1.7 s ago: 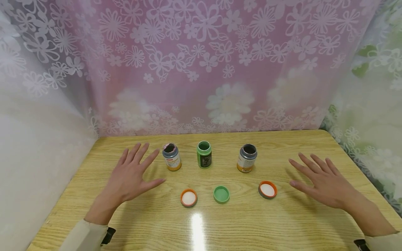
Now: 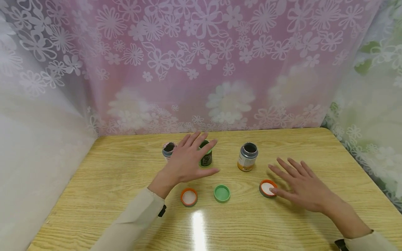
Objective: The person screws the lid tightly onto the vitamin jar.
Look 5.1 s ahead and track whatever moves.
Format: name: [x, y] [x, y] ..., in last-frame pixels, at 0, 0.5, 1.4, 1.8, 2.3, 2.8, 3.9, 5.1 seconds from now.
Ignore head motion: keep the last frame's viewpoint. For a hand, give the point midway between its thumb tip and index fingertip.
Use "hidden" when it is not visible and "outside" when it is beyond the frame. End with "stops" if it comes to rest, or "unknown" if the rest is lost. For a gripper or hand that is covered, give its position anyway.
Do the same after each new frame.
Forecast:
left hand: [221, 155] [236, 152] [249, 150] [249, 152] [253, 155] stops
right hand: [274, 177] [272, 179] [270, 180] [268, 181] [267, 183] [265, 183] [262, 187] [264, 191]

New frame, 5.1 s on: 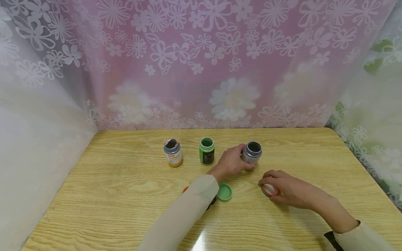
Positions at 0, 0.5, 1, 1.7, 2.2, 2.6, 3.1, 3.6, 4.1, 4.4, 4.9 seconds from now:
grey jar lid with orange and white inside: [270, 190] [271, 189] [271, 189] [276, 184] [282, 171] [282, 163] [277, 154] [270, 150] [267, 147] [265, 145] [262, 144]
right hand: [268, 191] [268, 191] [269, 191] [274, 185] [280, 173] [279, 165] [276, 156] [269, 151] [267, 149] stops

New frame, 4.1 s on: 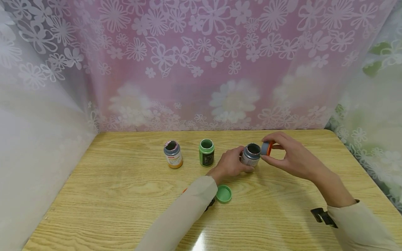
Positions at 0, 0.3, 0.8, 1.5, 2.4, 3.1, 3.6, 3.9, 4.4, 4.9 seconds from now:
grey jar lid with orange and white inside: [266, 149] [265, 147] [261, 146] [257, 145] [254, 147] stops
right hand: [266, 151] [265, 149] [265, 149] [261, 150] [259, 153] [260, 154] [260, 152] [259, 148] [252, 150] [252, 153]

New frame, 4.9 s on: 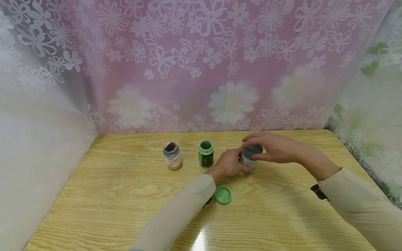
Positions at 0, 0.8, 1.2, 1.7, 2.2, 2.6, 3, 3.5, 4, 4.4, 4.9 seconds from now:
right hand: [251, 154] [250, 153] [249, 150] [249, 148] [247, 141] [253, 152] [252, 155] [251, 154] [249, 151] stops

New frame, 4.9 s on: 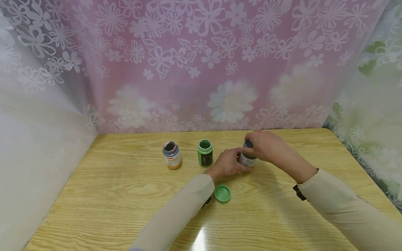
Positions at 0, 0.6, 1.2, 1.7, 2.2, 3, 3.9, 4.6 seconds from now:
right hand: [247, 147] [249, 151] [250, 154] [249, 150] [248, 148] [251, 155] [248, 150] [249, 154]

